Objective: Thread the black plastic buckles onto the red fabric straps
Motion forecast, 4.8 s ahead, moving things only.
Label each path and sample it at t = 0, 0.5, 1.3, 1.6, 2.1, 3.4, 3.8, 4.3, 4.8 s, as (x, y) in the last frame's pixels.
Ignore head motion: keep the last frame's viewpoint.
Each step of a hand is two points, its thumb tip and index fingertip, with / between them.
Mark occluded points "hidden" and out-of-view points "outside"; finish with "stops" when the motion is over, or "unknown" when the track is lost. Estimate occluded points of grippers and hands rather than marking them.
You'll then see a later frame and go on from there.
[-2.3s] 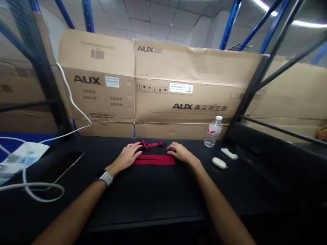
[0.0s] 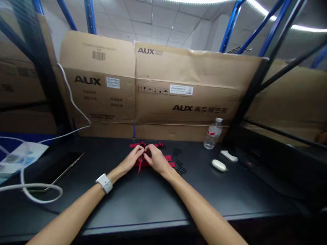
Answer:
red fabric strap: (141, 159) (141, 152) (140, 152) (140, 147) (147, 150) (151, 155) (146, 156) stops
black plastic buckle: hidden hidden (143, 150) (146, 149) (156, 150) (178, 164) hidden hidden hidden
black plastic buckle: hidden hidden hidden hidden hidden hidden (146, 156) (146, 154) (158, 155)
left hand: (145, 149)/(145, 152) (141, 146)/(143, 150) (141, 145)/(142, 150) (137, 144)/(137, 147) (140, 149)/(140, 153) (141, 148)/(142, 147) (145, 156)/(145, 150) (144, 153)/(142, 153) (134, 155)/(132, 155)
right hand: (145, 154)/(144, 153) (144, 154)/(144, 154) (144, 155)/(141, 154) (148, 154)/(145, 155) (160, 154)/(159, 153) (180, 167)/(177, 163) (153, 159)/(151, 149) (146, 159)/(144, 152) (159, 160)/(157, 156)

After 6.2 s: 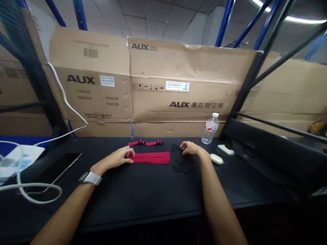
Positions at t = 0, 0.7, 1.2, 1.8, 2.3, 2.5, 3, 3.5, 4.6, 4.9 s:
red fabric strap: (153, 143) (153, 143) (151, 144) (153, 144) (140, 156) (139, 156) (137, 155) (138, 150) (141, 154) (141, 148)
left hand: (134, 161)/(134, 158) (135, 161)/(135, 154) (134, 161)/(136, 154) (136, 159)/(138, 152) (143, 148)/(146, 148) (142, 147)/(146, 149) (143, 148)/(145, 151) (140, 145)/(142, 149) (141, 149)/(142, 155) (138, 145)/(141, 149)
right hand: (184, 154)/(180, 149) (172, 145)/(171, 141) (160, 146)/(158, 143) (158, 140)/(155, 138) (144, 152)/(144, 150) (144, 151)/(143, 150) (143, 153)/(143, 150) (141, 155)/(140, 152) (142, 156)/(142, 154) (145, 152)/(143, 151)

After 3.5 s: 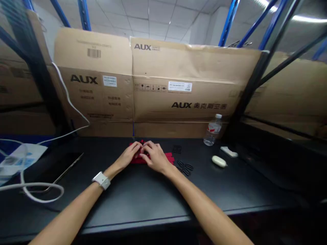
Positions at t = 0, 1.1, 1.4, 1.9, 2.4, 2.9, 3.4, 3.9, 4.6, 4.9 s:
red fabric strap: (140, 152) (141, 155) (141, 149) (141, 148) (145, 143) (151, 152) (152, 155) (155, 158) (145, 154) (144, 154)
black plastic buckle: hidden hidden (145, 149) (145, 148) (157, 143) (171, 155) (171, 158) hidden hidden hidden
left hand: (141, 145)/(144, 150) (142, 150)/(144, 155) (139, 145)/(142, 149) (138, 143)/(141, 148) (136, 141)/(137, 144) (140, 147)/(142, 150) (143, 149)/(146, 153) (149, 154)/(149, 154) (146, 155)/(143, 149) (144, 149)/(142, 149)
right hand: (142, 155)/(142, 152) (143, 157)/(144, 155) (147, 153)/(144, 151) (147, 152)/(145, 151) (160, 145)/(155, 142) (175, 157)/(172, 155) (171, 158)/(169, 156) (170, 158)/(170, 152) (146, 161)/(144, 153) (146, 158)/(146, 151)

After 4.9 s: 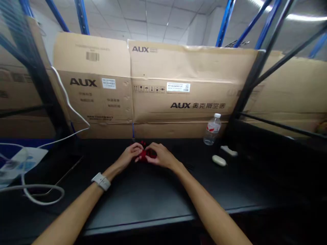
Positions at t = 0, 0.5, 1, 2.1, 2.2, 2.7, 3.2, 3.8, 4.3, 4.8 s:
red fabric strap: (137, 144) (137, 144) (137, 144) (137, 144) (137, 144) (137, 144) (137, 144) (139, 141) (146, 137) (146, 129)
black plastic buckle: (147, 154) (153, 151) (152, 153) (171, 150) (177, 148) hidden hidden hidden hidden hidden
left hand: (143, 150)/(142, 150) (139, 147)/(138, 148) (139, 152)/(140, 153) (130, 157)/(137, 153) (130, 156)/(136, 153) (129, 157)/(137, 154) (135, 147)/(139, 143) (133, 143)/(135, 143) (147, 147)/(146, 149) (148, 146)/(146, 148)
right hand: (146, 158)/(146, 152) (153, 155)/(151, 151) (151, 158)/(149, 153) (173, 153)/(171, 150) (178, 151)/(176, 148) (167, 150)/(166, 148) (168, 150)/(167, 149) (163, 148)/(161, 146) (152, 148)/(150, 145) (153, 147)/(151, 145)

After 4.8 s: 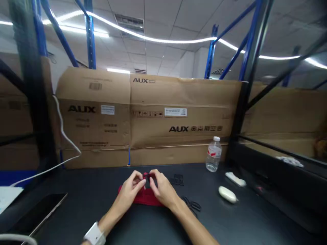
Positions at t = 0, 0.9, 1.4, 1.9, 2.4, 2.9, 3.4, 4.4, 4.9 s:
red fabric strap: (146, 176) (140, 184) (137, 193) (139, 195) (141, 185) (140, 182) (142, 183) (150, 179) (149, 188)
black plastic buckle: hidden hidden hidden hidden (143, 181) (143, 183) (144, 185) (168, 179) (177, 192)
left hand: (145, 181)/(143, 182) (143, 179)/(144, 179) (140, 178)/(142, 181) (141, 177)/(143, 181) (142, 177)/(144, 183) (140, 175)/(142, 179) (142, 177)/(143, 180) (133, 177)/(135, 176) (133, 185)/(138, 184)
right hand: (151, 181)/(149, 177) (146, 186)/(141, 183) (143, 186)/(139, 183) (144, 186)/(140, 184) (145, 188)/(144, 186) (146, 188)/(143, 187) (148, 190)/(146, 190) (171, 183)/(169, 181) (184, 190)/(176, 192)

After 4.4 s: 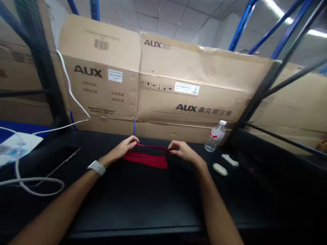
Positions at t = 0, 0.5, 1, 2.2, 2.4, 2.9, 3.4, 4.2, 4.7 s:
red fabric strap: (152, 147) (151, 154) (148, 151) (146, 154) (146, 154) (141, 153) (141, 151) hidden hidden
stack of red fabric straps: (146, 160) (146, 160) (146, 160) (146, 160) (146, 160) (141, 157) (141, 155) (147, 154) (146, 154)
black plastic buckle: (169, 150) (175, 161) hidden hidden hidden hidden hidden hidden hidden
black plastic buckle: hidden (137, 149) (145, 151) (180, 150) hidden hidden hidden hidden hidden
left hand: (137, 143)/(139, 143) (137, 150)/(142, 150) (146, 155)/(147, 147) (131, 146)/(132, 147) (134, 147)/(133, 148) (134, 149)/(134, 150) (135, 156)/(135, 149) (145, 153)/(147, 152) (136, 189)/(142, 167)
right hand: (171, 153)/(170, 151) (181, 160)/(174, 161) (144, 160)/(144, 151) (179, 151)/(180, 148) (177, 153)/(177, 150) (149, 162)/(149, 151) (148, 159)/(147, 151) (147, 160)/(147, 150) (149, 194)/(149, 171)

